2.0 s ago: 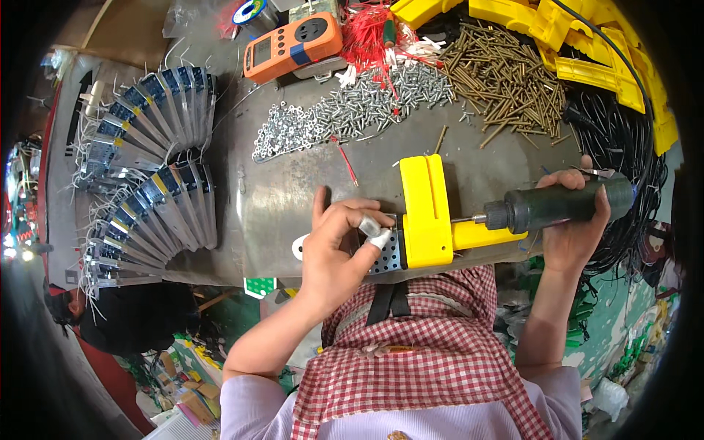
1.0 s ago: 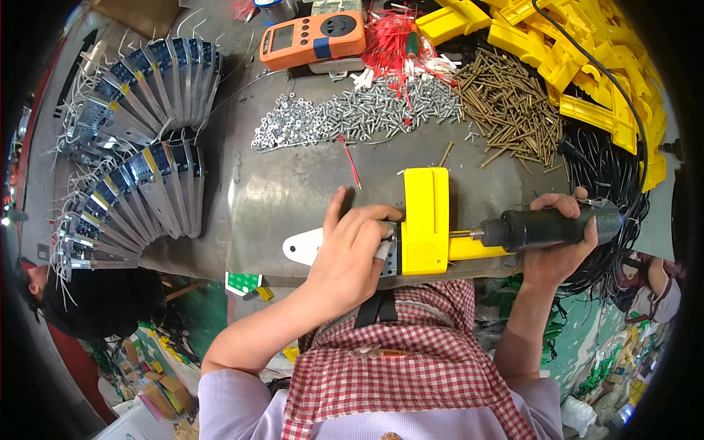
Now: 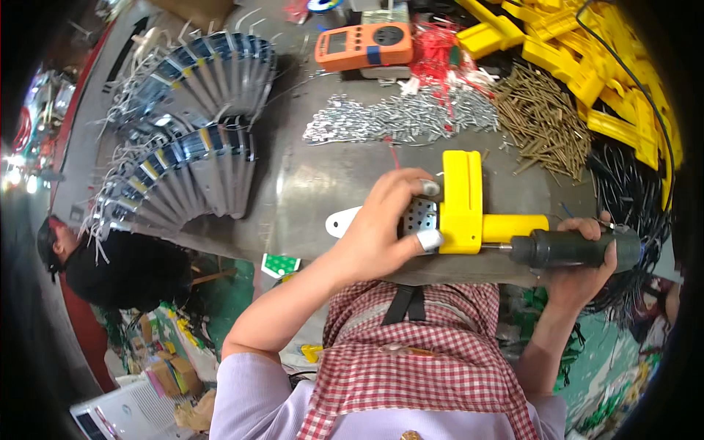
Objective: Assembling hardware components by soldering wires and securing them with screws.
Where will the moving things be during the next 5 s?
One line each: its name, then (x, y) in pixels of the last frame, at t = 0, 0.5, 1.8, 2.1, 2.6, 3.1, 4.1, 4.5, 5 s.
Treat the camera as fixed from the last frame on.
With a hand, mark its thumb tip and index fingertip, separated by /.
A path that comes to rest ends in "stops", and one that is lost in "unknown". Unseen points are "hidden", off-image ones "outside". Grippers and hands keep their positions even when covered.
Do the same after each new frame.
yellow plastic housing with metal heating plate: (459, 227) (449, 226) (449, 226) (449, 226) (447, 226) (445, 223) (440, 225) (431, 222) (393, 196)
dark electric screwdriver: (572, 250) (568, 246) (568, 247) (565, 246) (566, 249) (565, 245) (566, 246) (555, 252) (664, 157)
small silver nut: hidden hidden (319, 169) (372, 222) (414, 247) hidden hidden hidden hidden
left hand: (432, 235)/(431, 190) (311, 160)/(303, 141) (304, 182)/(313, 169) (366, 225)/(362, 219) (399, 252)/(398, 247) (399, 253)/(403, 236) (399, 256)/(405, 242) (387, 257)/(395, 246) (327, 227)/(327, 205)
right hand: (609, 246)/(604, 212) (607, 240)/(599, 203) (607, 239)/(597, 204) (607, 239)/(596, 204) (608, 244)/(600, 209) (604, 240)/(596, 208) (604, 241)/(595, 210) (597, 247)/(590, 214) (652, 196)/(665, 195)

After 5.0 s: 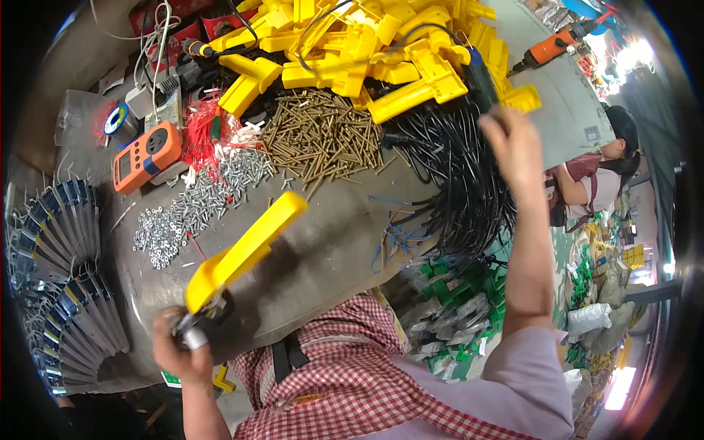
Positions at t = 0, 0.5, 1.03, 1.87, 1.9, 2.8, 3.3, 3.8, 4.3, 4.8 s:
yellow plastic housing with metal heating plate: (215, 280) (239, 308) stops
dark electric screwdriver: (481, 81) (477, 100) (482, 96) stops
black power cord: hidden hidden hidden (360, 207) (362, 208) (342, 214) (352, 211) (368, 208) (358, 214) (350, 214)
white insulating sleeve: hidden hidden hidden hidden hidden (237, 269) (266, 262) (261, 236) (264, 256) hidden
white insulating sleeve: hidden hidden hidden hidden hidden hidden hidden hidden (225, 251) (259, 254)
left hand: (186, 328)/(175, 311) (370, 317)/(350, 237) (306, 286)/(315, 259) (185, 188)/(180, 175) (180, 192)/(175, 179) (247, 276)/(237, 260) (254, 271)/(257, 258) (188, 186)/(184, 176) (230, 257)/(224, 243) (252, 266)/(247, 255)
right hand: (479, 125)/(497, 113) (476, 80)/(461, 90) (389, 144)/(389, 93) (265, 239)/(260, 231) (267, 232)/(261, 223) (261, 266)/(265, 256) (280, 261)/(263, 238) (278, 221)/(268, 232) (276, 253)/(273, 247) (272, 256)/(273, 249)

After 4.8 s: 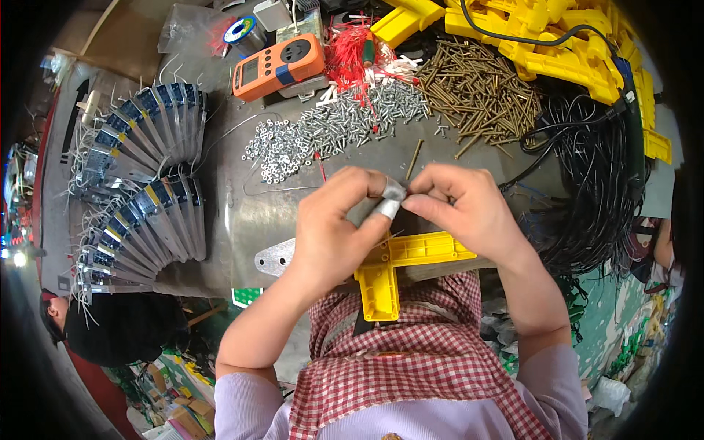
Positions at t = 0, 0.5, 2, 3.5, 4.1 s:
white insulating sleeve: (400, 196) (416, 203) hidden hidden hidden
small indicator light with red leads: (321, 168) (321, 168) (373, 201) (381, 222) (371, 208)
left hand: (388, 207)/(387, 193) (398, 216)/(401, 197) (400, 246)/(391, 170) (375, 234)/(369, 221) (367, 221)/(357, 210)
right hand: (413, 203)/(414, 195) (428, 202)/(416, 182) (407, 183)/(404, 180) (398, 224)/(395, 207) (392, 199)/(396, 188)

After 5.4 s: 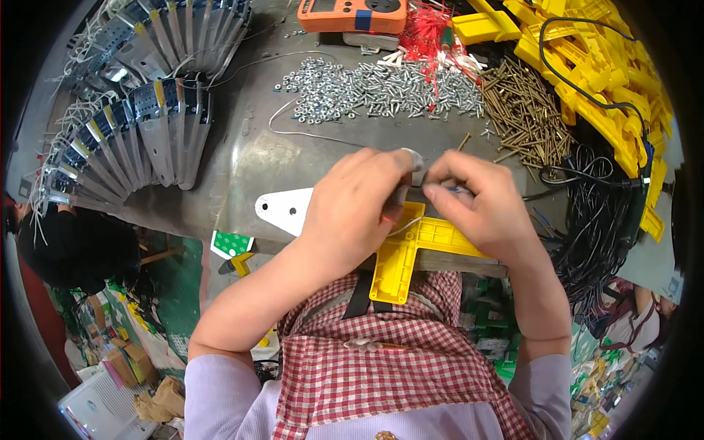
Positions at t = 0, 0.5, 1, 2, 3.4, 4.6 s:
yellow plastic housing with metal heating plate: (399, 233) (399, 233) (399, 233) (405, 216) (405, 217) (407, 222)
black power cord: (528, 198) (541, 192) (521, 179) (519, 187) (519, 187) (509, 191)
left hand: (390, 196)/(405, 155) (398, 185)/(407, 161) (395, 179)/(383, 134) (388, 202)/(391, 188) (390, 211)/(397, 195) (393, 213)/(409, 187)
right hand: (431, 190)/(431, 177) (417, 185)/(413, 193) (415, 187)/(418, 171) (430, 212)/(438, 202) (432, 205)/(436, 190) (419, 199)/(418, 190)

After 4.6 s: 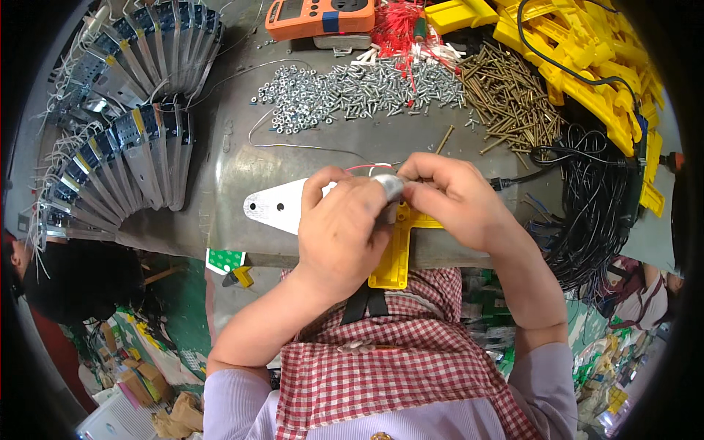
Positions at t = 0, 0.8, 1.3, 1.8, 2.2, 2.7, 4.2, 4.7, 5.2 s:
yellow and black soldering iron: hidden hidden hidden outside outside outside (509, 88) (497, 97) (500, 125)
thin silver solder wire: (303, 146) (303, 146) (303, 146) (275, 154) (349, 151) (373, 134) (397, 209) (393, 211) (397, 234)
left hand: (381, 214)/(392, 188) (380, 204)/(390, 160) (389, 219)/(402, 195) (352, 174)/(365, 154) (332, 151)/(338, 127) (350, 162)/(357, 135) (363, 218)/(371, 197) (364, 222)/(365, 204) (366, 241)/(371, 223)
right hand: (407, 198)/(405, 189) (400, 209)/(396, 199) (427, 166)/(427, 159) (415, 128)/(420, 110) (407, 183)/(402, 157) outside (505, 47)/(481, 62) (504, 51)/(483, 69) (500, 66)/(473, 80)

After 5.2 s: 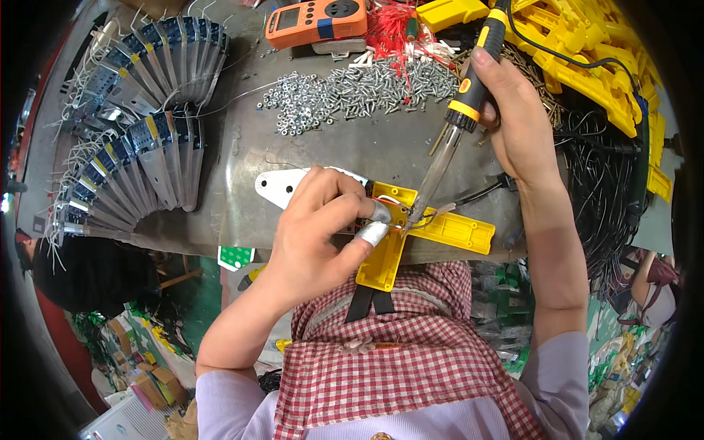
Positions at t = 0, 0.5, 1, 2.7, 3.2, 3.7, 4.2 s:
black power cord: (503, 181) (503, 181) (503, 181) (515, 165) (498, 162) (496, 161) (504, 167)
white insulating sleeve: (445, 207) (445, 207) (445, 207) (445, 207) (445, 207) (445, 207) (403, 198)
white insulating sleeve: (444, 210) (444, 210) (444, 210) (401, 173) (390, 178) (387, 180) (385, 171)
yellow and black soldering iron: (466, 103) (465, 101) (510, 60) hidden hidden hidden hidden
thin silver solder wire: (394, 225) (394, 227) (327, 162) (300, 143) stops
left hand: (364, 234)/(367, 215) (371, 234)/(369, 218) (318, 172)/(314, 160) (368, 193)/(369, 172) (367, 192)/(362, 187) (369, 193)/(363, 183) (383, 224)/(369, 206)
right hand: (478, 53)/(456, 71) (479, 52)/(458, 69) (526, 38)/(509, 46) (415, 177)/(414, 165) (406, 186)/(406, 172) (409, 185)/(410, 173) (419, 203)/(421, 187)

